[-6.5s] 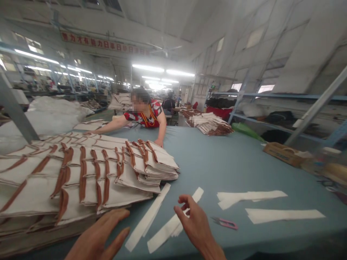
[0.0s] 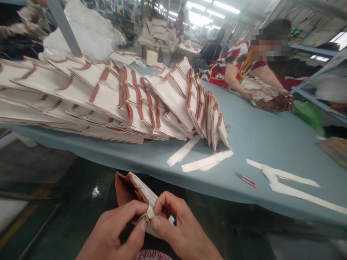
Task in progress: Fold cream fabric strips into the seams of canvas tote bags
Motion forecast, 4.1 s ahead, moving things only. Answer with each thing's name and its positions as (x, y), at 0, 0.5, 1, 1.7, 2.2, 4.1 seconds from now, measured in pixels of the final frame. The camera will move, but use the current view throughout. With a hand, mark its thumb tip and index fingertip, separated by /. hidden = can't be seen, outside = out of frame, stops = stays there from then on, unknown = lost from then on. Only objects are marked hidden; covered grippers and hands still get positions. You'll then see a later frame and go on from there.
cream canvas tote bag with brown lining: (141, 202) (143, 222) (144, 211) (138, 229) (143, 230) (146, 201)
left hand: (146, 216)/(154, 224) (148, 227)/(149, 243) (157, 220)/(152, 234) (136, 210)/(134, 227) (143, 215)/(140, 240) (146, 186)/(146, 183)
right hand: (147, 223)/(155, 222) (147, 226)/(156, 233) (160, 222)/(160, 228) (141, 227)/(141, 234) (151, 239)/(149, 243) (178, 156)/(177, 163)

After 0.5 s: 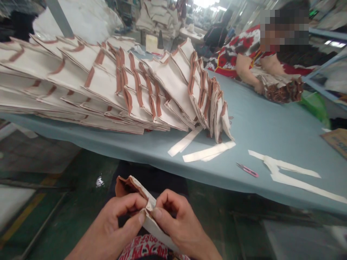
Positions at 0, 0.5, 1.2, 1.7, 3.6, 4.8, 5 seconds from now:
cream canvas tote bag with brown lining: (144, 208) (145, 198) (139, 214) (145, 215) (147, 189) (162, 179) (162, 179)
cream fabric strip: (185, 142) (185, 142) (185, 142) (185, 142) (187, 137) (194, 137) (196, 135)
left hand: (149, 212)/(150, 227) (158, 206)/(153, 219) (137, 197)/(136, 212) (144, 201)/(142, 224) (147, 174)/(147, 172) (174, 154)/(178, 147) (173, 156)/(181, 146)
right hand: (148, 211)/(157, 218) (161, 207)/(161, 213) (143, 212)/(142, 219) (152, 223)/(151, 227) (178, 147)/(177, 153) (199, 137)/(199, 145) (203, 130)/(201, 137)

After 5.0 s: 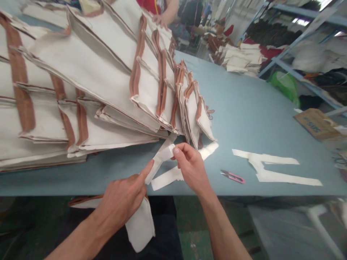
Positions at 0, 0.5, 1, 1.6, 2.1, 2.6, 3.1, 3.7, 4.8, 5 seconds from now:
cream canvas tote bag with brown lining: (131, 219) (131, 219) (131, 219) (131, 219) outside outside outside outside outside outside
cream fabric strip: (164, 153) (171, 147) (198, 134) (248, 165) hidden hidden hidden hidden hidden hidden
left hand: (139, 184)/(151, 163) (137, 185)/(149, 169) (132, 190)/(144, 173) (115, 193)/(124, 182) (87, 243)/(102, 210) unknown
right hand: (171, 148)/(171, 156) (209, 126)/(204, 131) (241, 99)/(234, 101) (262, 124)/(249, 141) unknown

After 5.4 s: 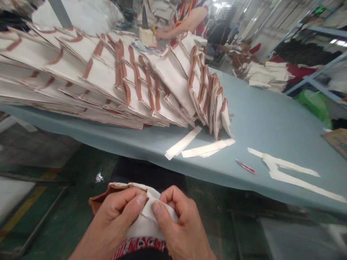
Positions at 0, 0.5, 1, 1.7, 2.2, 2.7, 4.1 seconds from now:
cream canvas tote bag with brown lining: (138, 215) (139, 212) (141, 206) (139, 206) (139, 205) (139, 203) (120, 209)
cream fabric strip: (155, 208) (154, 206) (157, 201) (158, 204) (156, 206) (155, 208) (121, 233)
left hand: (149, 196)/(144, 222) (148, 189)/(144, 212) (143, 177)/(149, 205) (143, 199)/(148, 210) unknown
right hand: (152, 201)/(156, 214) (153, 197)/(157, 212) (157, 194)/(160, 207) (152, 195)/(156, 208) unknown

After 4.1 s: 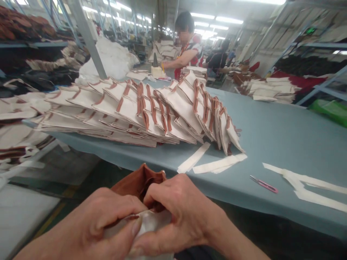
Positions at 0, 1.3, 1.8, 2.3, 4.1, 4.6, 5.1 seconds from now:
cream canvas tote bag with brown lining: (144, 217) (169, 212) (161, 215) (152, 218) hidden hidden (162, 226)
cream fabric strip: (149, 233) (166, 220) (162, 229) (163, 231) hidden hidden hidden
right hand: (124, 249)/(148, 221) (170, 197)/(181, 212) (166, 203)/(176, 217) (162, 206)/(175, 225) unknown

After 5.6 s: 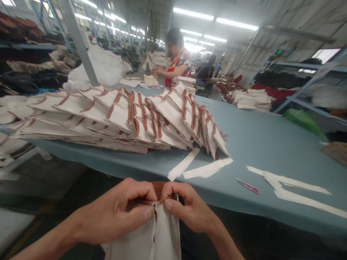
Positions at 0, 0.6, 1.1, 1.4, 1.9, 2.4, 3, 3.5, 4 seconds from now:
cream canvas tote bag with brown lining: (149, 233) (151, 231) (139, 237) (132, 238) (146, 219) (156, 221) (154, 221) (146, 227) (144, 239)
left hand: (150, 211)/(143, 218) (151, 211)/(139, 224) (138, 214)/(131, 225) (144, 207)/(131, 221) (137, 198)/(132, 207) (158, 189)/(152, 205) (143, 207)/(140, 226) (139, 209)/(141, 223) unknown
right hand: (160, 204)/(168, 208) (161, 212)/(168, 218) (153, 209)/(151, 221) (155, 203)/(155, 211) (153, 194)/(151, 201) (164, 192)/(162, 189) (156, 213)/(161, 213) (155, 213)/(154, 217) (145, 220)/(150, 223)

